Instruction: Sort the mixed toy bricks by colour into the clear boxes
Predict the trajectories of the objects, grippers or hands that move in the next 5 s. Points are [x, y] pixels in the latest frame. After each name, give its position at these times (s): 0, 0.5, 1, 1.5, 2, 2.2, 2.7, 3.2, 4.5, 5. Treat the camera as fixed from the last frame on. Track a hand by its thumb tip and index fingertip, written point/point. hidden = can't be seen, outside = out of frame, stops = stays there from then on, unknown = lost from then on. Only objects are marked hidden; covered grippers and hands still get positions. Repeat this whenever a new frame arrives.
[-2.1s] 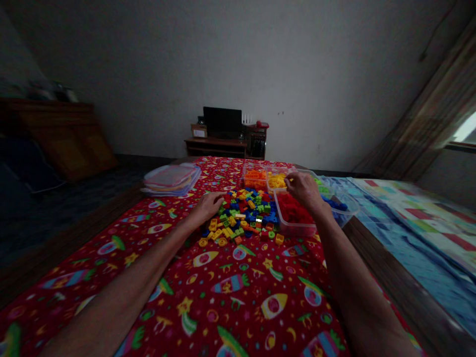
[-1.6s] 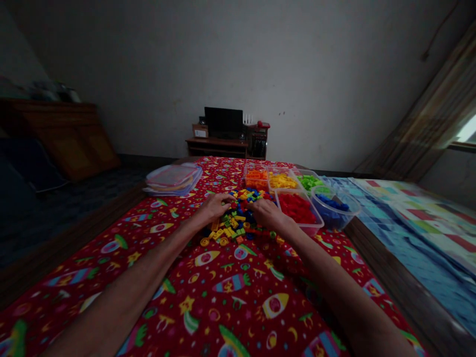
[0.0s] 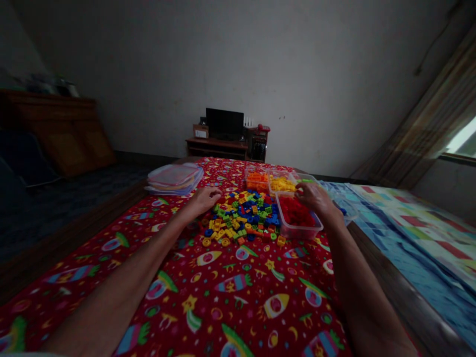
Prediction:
left hand: [220, 196]/[223, 196] [227, 209]/[226, 208] [224, 208]/[222, 210] [221, 225]/[219, 230] [229, 231]/[233, 227] [235, 224]/[236, 209] [234, 207]/[232, 202] [215, 202]/[218, 199] [221, 200]/[224, 200] [227, 197]/[227, 195]
right hand: [298, 192]/[296, 189] [265, 206]/[261, 209] [259, 208]/[256, 213] [245, 220]/[244, 225] [245, 218]/[247, 223] [239, 224]/[236, 220] [250, 211]/[249, 211] [281, 172]/[283, 170] [246, 198]/[241, 200] [238, 200]/[232, 194]

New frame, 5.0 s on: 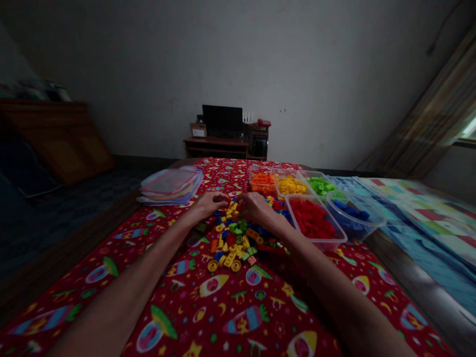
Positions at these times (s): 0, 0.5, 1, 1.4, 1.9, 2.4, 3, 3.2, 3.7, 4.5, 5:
small bunch of yellow bricks: hidden hidden hidden hidden hidden hidden [247, 206] [244, 203] [273, 180] hidden hidden
left hand: [231, 205]/[231, 202] [247, 199]/[242, 193] [247, 205]/[247, 204] [247, 215]/[250, 211] [242, 207]/[240, 208] [231, 203]/[232, 202] [242, 212]/[246, 206] [244, 210]/[243, 209] [235, 195]/[235, 204] [224, 211]/[229, 208] [228, 217]/[234, 214]
right hand: [244, 208]/[237, 201] [246, 199]/[233, 196] [268, 189]/[264, 184] [307, 190]/[305, 187] [267, 200]/[259, 199] [250, 215]/[244, 214] [248, 214]/[242, 210] [246, 214]/[239, 205] [271, 182]/[268, 178] [258, 205]/[254, 208] [249, 239]/[250, 232]

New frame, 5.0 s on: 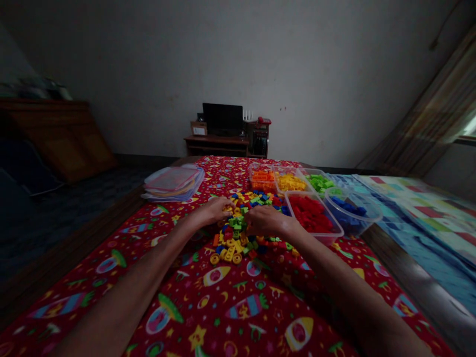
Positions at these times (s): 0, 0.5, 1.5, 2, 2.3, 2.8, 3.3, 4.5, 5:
small bunch of yellow bricks: hidden hidden hidden [275, 176] [292, 170] hidden hidden hidden hidden
left hand: [229, 212]/[235, 210] [228, 212]/[228, 214] [250, 205]/[242, 185] [238, 187]/[235, 180] [235, 192]/[235, 190] [215, 199]/[215, 200] [210, 200]/[209, 203] [248, 214]/[251, 210] [249, 205]/[248, 196]
right hand: [250, 233]/[250, 227] [253, 212]/[250, 211] [241, 213]/[234, 206] [271, 181]/[268, 178] [290, 173]/[289, 168] [271, 181]/[269, 185] [227, 205]/[228, 205] [265, 217]/[256, 216] [264, 212]/[263, 206]

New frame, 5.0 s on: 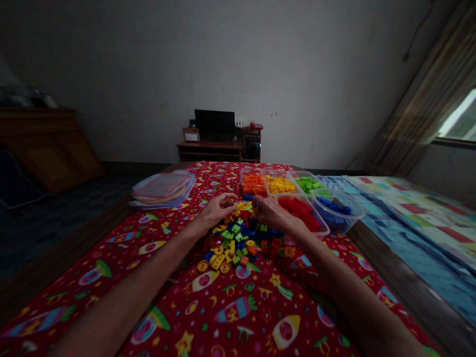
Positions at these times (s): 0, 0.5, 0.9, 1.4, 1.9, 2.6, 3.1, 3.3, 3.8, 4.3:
handful of yellow bricks: [245, 206] [247, 210] [247, 208] [283, 179] hidden hidden hidden hidden hidden hidden
left hand: [238, 209]/[238, 200] [246, 207]/[242, 199] [243, 203]/[240, 200] [220, 199]/[223, 196] [220, 203]/[227, 201] [221, 206]/[227, 206] [226, 213]/[230, 204] [229, 215]/[234, 208] [236, 218]/[236, 213] [233, 207]/[236, 207]
right hand: [254, 215]/[253, 209] [249, 217]/[243, 209] [249, 216]/[243, 206] [279, 172]/[280, 166] [283, 180]/[283, 179] [322, 182]/[326, 181] [248, 200]/[249, 202] [233, 210]/[234, 210] [246, 212]/[241, 210] [258, 201]/[251, 200]

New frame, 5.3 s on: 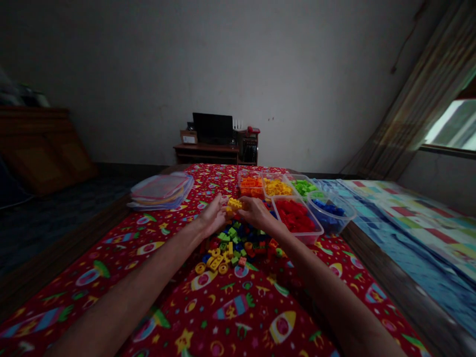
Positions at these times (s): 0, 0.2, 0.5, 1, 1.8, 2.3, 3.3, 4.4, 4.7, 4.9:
handful of yellow bricks: [234, 206] [236, 210] [254, 193] hidden hidden hidden hidden hidden hidden hidden
left hand: [222, 194]/[233, 198] [223, 190]/[232, 194] [212, 188]/[215, 184] [202, 205]/[206, 201] [223, 216]/[228, 212] [225, 215]/[231, 214] [232, 220]/[235, 216] [238, 222]/[241, 217] stops
right hand: [237, 212]/[236, 206] [233, 217]/[229, 207] [251, 198]/[248, 197] [274, 169]/[273, 166] [254, 211]/[250, 212] [233, 234]/[228, 232] [262, 216]/[249, 208] [251, 200]/[245, 211] [249, 207]/[247, 212] [249, 209]/[245, 211]

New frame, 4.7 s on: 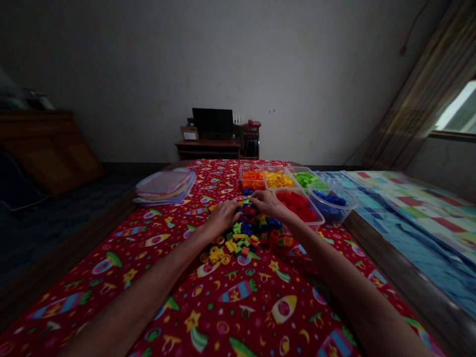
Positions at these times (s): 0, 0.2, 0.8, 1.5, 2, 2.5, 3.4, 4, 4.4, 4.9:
small bunch of blue bricks: hidden hidden [245, 206] [294, 174] hidden hidden hidden hidden hidden hidden
small bunch of blue bricks: hidden hidden hidden hidden hidden hidden [249, 205] [330, 176] hidden hidden
left hand: [240, 215]/[243, 210] [239, 215]/[243, 211] [246, 201]/[243, 209] [240, 198]/[243, 195] [246, 212]/[254, 206] [242, 212]/[245, 212] [246, 202]/[243, 197] [273, 246]/[281, 237] [255, 228]/[259, 220] [236, 210]/[242, 205]
right hand: [251, 199]/[249, 204] [250, 201]/[246, 204] [245, 213]/[239, 201] [290, 178]/[288, 177] [297, 180]/[294, 177] [264, 210]/[258, 209] [247, 207]/[242, 201] [326, 177]/[322, 175] [296, 182]/[287, 181] [262, 210]/[256, 211]

